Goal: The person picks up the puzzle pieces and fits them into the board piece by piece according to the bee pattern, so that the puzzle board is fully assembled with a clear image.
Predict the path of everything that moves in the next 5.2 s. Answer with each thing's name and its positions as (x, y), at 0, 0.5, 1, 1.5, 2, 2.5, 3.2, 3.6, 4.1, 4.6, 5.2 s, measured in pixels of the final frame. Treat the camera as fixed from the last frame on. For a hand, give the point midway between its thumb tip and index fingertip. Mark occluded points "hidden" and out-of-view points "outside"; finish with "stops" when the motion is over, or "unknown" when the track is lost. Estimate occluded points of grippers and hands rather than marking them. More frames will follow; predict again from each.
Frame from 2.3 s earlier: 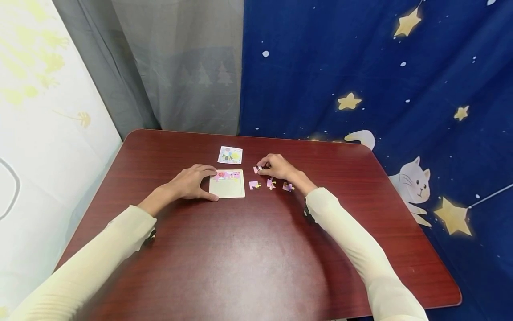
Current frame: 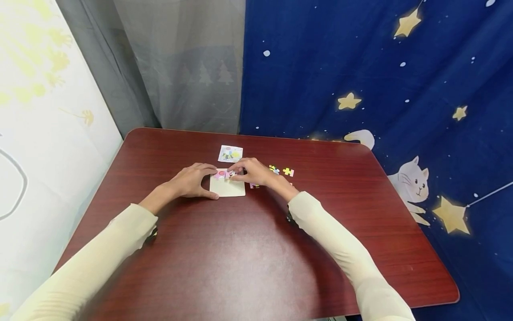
pink puzzle piece with bee face: (228, 177) (221, 179) stops
right hand: (225, 175) (216, 179) (213, 181) stops

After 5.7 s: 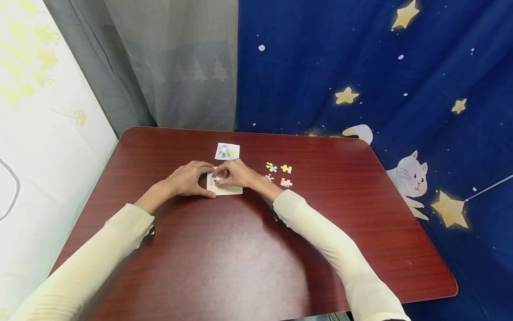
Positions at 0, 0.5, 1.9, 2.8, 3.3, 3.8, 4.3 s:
right hand: (209, 181) (209, 181) (210, 179) (232, 165) (249, 160) (260, 161) (264, 166)

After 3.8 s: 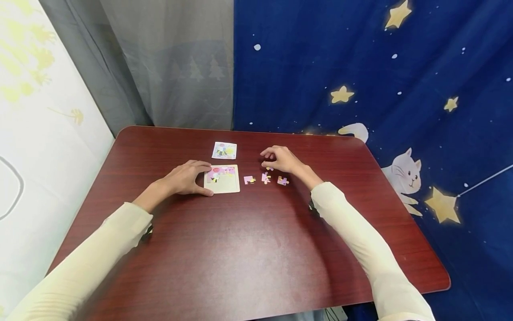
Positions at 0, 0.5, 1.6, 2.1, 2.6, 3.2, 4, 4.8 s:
yellow, black and blue striped puzzle piece: (269, 168) (267, 164) (258, 163) (253, 162) (250, 162) (251, 166) (251, 166) (245, 166)
right hand: (257, 160) (261, 165) (252, 163) (248, 163) (245, 163) (245, 165) (245, 167) (238, 167)

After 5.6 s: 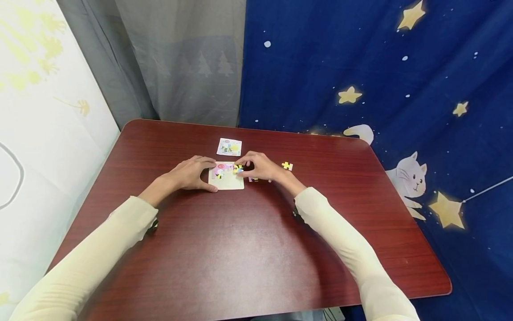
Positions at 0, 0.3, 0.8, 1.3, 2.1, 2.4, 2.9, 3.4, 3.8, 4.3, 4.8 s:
yellow, black and blue striped puzzle piece: (238, 169) (234, 170) (229, 173) stops
right hand: (232, 170) (227, 172) (222, 175) (218, 176) (219, 176) (219, 176) (218, 176) (220, 177) (219, 177) (220, 177) (226, 173)

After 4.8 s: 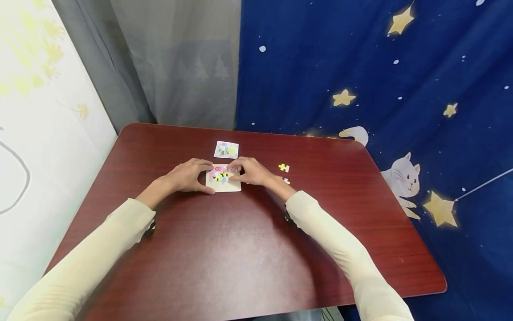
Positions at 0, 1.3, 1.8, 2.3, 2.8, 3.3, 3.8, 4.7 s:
yellow puzzle piece with pink edge: (284, 168) (284, 168) (285, 167) (283, 168) (274, 165) (263, 165) (255, 166) (241, 171)
right hand: (224, 174) (272, 160) (280, 165) (278, 169) (268, 166) (257, 166) (249, 167) (235, 172)

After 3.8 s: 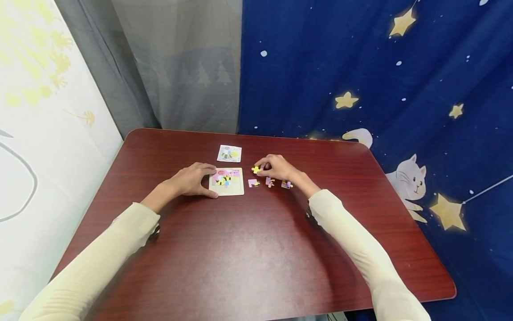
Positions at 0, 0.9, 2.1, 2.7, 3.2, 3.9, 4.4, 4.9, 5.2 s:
yellow puzzle piece with pink edge: (257, 169) (243, 174) (234, 179) stops
right hand: (251, 170) (237, 175) (229, 180) stops

